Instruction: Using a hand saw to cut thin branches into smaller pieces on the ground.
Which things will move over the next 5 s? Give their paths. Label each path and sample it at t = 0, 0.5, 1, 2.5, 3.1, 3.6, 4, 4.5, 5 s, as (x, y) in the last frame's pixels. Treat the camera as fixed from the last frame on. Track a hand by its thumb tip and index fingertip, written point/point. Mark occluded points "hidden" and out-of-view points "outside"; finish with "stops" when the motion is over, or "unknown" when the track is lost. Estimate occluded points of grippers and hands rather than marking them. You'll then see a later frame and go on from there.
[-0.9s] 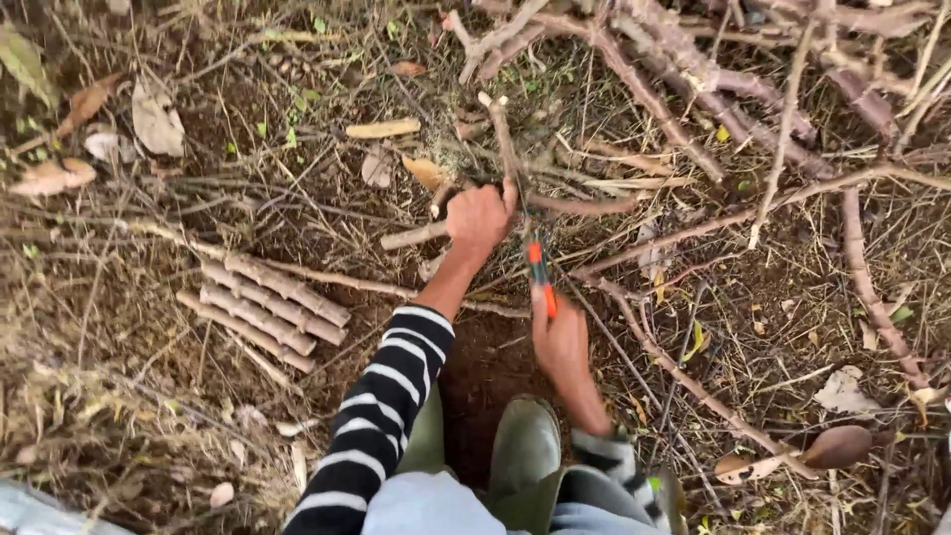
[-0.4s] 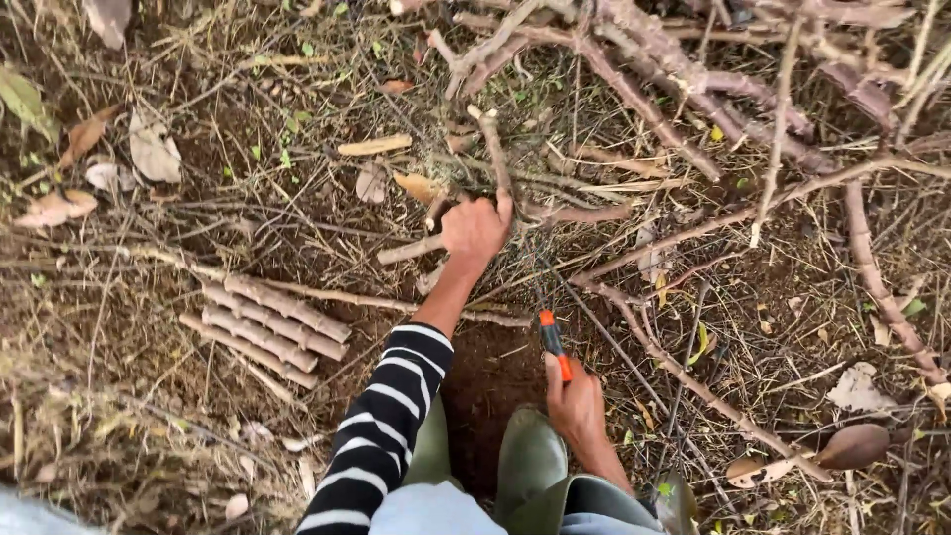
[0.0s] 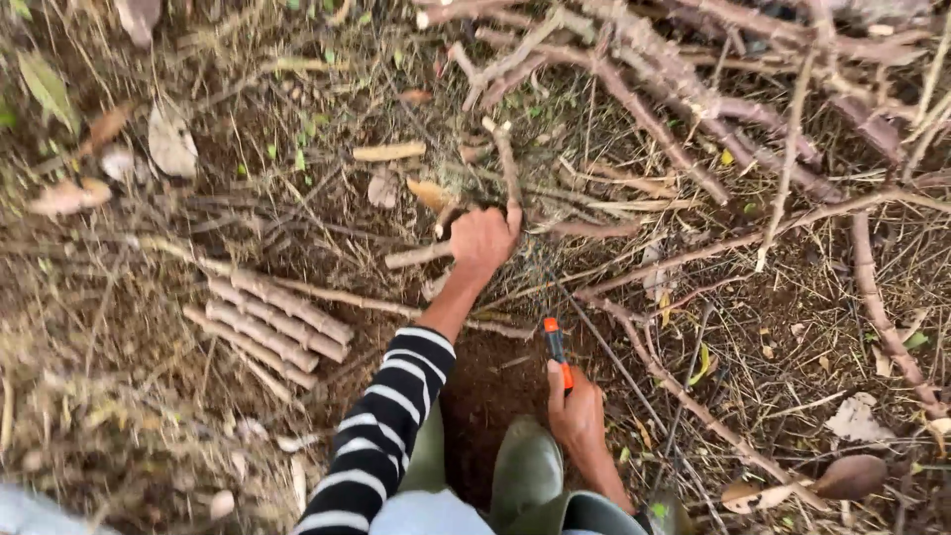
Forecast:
hand saw with orange and black handle: (550, 322) (534, 259) (523, 254) (527, 247) (549, 311) (554, 320) (557, 325) (535, 262) (531, 269)
thin brown branch: (511, 230) (509, 253) (498, 244) (504, 244) (501, 238) (502, 238) (500, 238) (502, 240) (500, 248)
left hand: (513, 204)/(499, 240) (518, 224)/(503, 258) (502, 215)/(493, 250) (503, 218)/(498, 244) (499, 219)/(495, 243) (499, 219)/(492, 246) (499, 220)/(494, 252) (498, 222)/(492, 258) (508, 226)/(491, 252)
right hand: (552, 364)/(552, 394) (537, 300)/(536, 334) (520, 303)/(535, 307) (530, 299)/(535, 301) (548, 366)/(557, 372) (551, 371)/(562, 380) (554, 374)/(566, 386) (531, 308)/(548, 314) (532, 321)/(542, 321)

